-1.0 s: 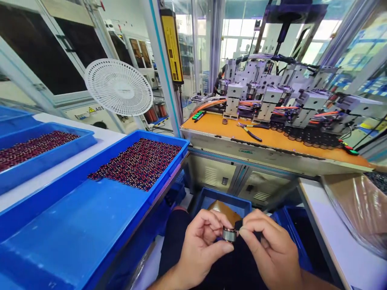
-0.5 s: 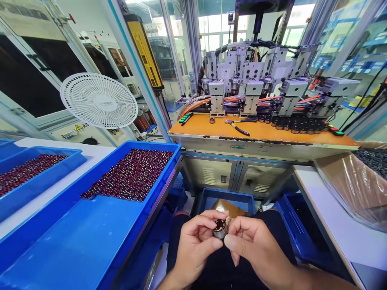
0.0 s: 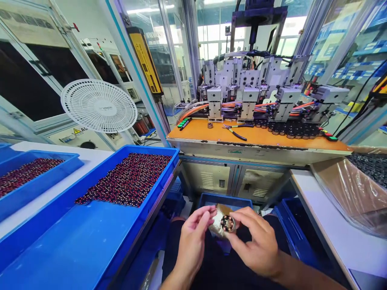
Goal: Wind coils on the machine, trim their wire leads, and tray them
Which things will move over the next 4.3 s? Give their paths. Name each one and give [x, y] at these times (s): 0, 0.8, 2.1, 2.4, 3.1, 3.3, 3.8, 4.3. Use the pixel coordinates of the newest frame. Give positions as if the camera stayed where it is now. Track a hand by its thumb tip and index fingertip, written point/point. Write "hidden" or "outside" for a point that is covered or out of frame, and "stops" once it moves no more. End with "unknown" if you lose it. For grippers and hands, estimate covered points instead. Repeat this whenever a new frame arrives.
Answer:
small copper-wound stator coil: [227, 224] [222, 233] hidden [202, 212] [198, 218] [206, 220] [204, 230] [208, 229]
green and black wire cutters: [233, 132] [233, 132] [233, 132] [233, 132] [251, 213] [243, 257] [227, 256] [232, 254]
left hand: [210, 216]/[212, 211] [225, 242]/[227, 226] unknown
right hand: [229, 229]/[227, 221] [230, 238]/[224, 241] [228, 177]/[229, 172] [229, 132]/[231, 126] [254, 224]/[246, 205] [249, 279]/[236, 244] [236, 279]/[218, 241] [240, 272]/[224, 240]

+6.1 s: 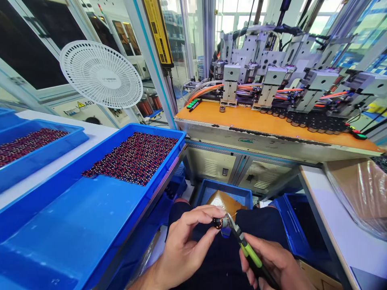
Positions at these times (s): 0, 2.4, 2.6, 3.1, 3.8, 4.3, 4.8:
small copper-wound stator coil: [223, 110] [223, 110] [223, 110] [223, 106] [223, 221] [238, 231] [230, 229]
green and black wire cutters: [247, 251] [247, 114] [245, 113] [244, 112] [249, 118] stops
left hand: [213, 232]/[213, 224] [143, 136]/[133, 131] [197, 117]/[192, 110] [231, 102]/[227, 96] [220, 230]/[212, 197] [232, 243]/[231, 210] [235, 240]/[223, 203]
right hand: [248, 274]/[231, 237] [246, 117]/[249, 115] [244, 118]/[248, 115] [244, 116]/[248, 113] [254, 236]/[247, 243] [254, 261]/[255, 246] [250, 238]/[250, 245]

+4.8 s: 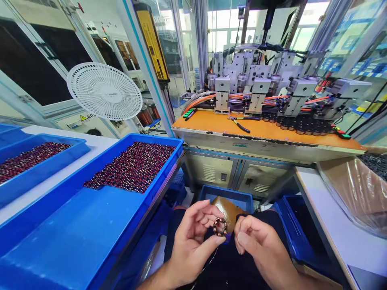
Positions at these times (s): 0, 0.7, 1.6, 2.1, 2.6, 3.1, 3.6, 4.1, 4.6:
small copper-wound stator coil: [220, 227] [225, 230] [231, 241] [236, 245] [237, 242] [234, 244] [229, 246] stops
left hand: [224, 236]/[211, 202] [227, 250]/[227, 224] [231, 252]/[235, 232] [238, 256]/[240, 238] [239, 255]/[242, 233] [236, 258]/[239, 231] [234, 268]/[235, 236] [224, 267]/[233, 240] [226, 266]/[236, 238]
right hand: [237, 234]/[240, 241] [232, 227]/[236, 235] [243, 230]/[251, 241] [232, 226]/[241, 234] [243, 232]/[247, 243] [242, 236]/[250, 251] [238, 241]/[243, 257] [247, 254]/[238, 246] [241, 252]/[236, 252]

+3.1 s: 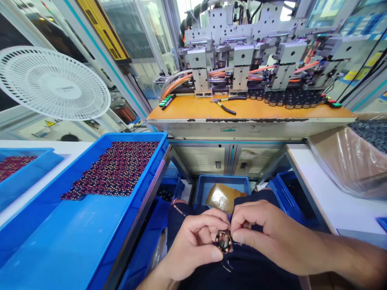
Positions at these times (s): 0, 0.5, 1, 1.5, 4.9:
small copper-wound stator coil: [224, 241] [218, 244] [214, 248] [217, 246] hidden
left hand: [225, 260]/[227, 229] [222, 272]/[223, 236] [210, 277]/[221, 239] [211, 275]/[224, 238] unknown
right hand: [232, 232]/[241, 247] [227, 238]/[234, 255] [237, 254]/[226, 247] [229, 253]/[224, 253] unknown

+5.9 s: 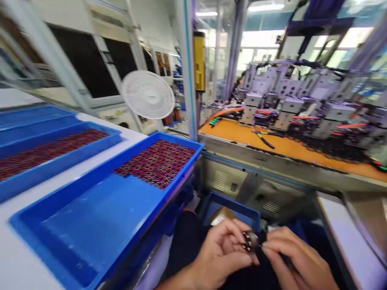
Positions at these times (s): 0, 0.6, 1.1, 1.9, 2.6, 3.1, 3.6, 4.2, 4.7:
small copper-wound stator coil: [250, 241] [253, 234] [256, 236] [258, 229] [253, 230] [255, 240] [242, 219] [223, 208] [238, 214]
green and black wire cutters: [262, 138] [262, 138] [262, 138] [262, 138] [262, 138] [262, 138] [262, 138] [266, 143] [260, 256]
left hand: [254, 264]/[244, 247] [254, 249]/[250, 234] [253, 243]/[250, 233] [261, 240]/[265, 224] [253, 238]/[261, 230] [252, 248]/[264, 241] [239, 229]/[249, 226] [222, 215]/[228, 211] [236, 224]/[244, 219]
right hand: [269, 247]/[264, 254] [262, 240]/[266, 257] [260, 248]/[249, 242] [265, 240]/[263, 231] [289, 239]/[288, 247] [270, 239]/[267, 251] [268, 150]/[269, 145] [264, 151]/[269, 146] [267, 278]/[255, 240]

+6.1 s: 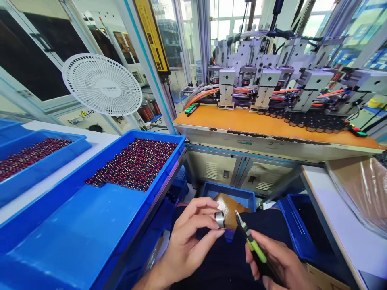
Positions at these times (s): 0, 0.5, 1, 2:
small copper-wound stator coil: [220, 219] [220, 224] stops
left hand: [218, 231]/[219, 230] [214, 235]/[210, 224] [214, 238]/[211, 226] [214, 235]/[211, 223]

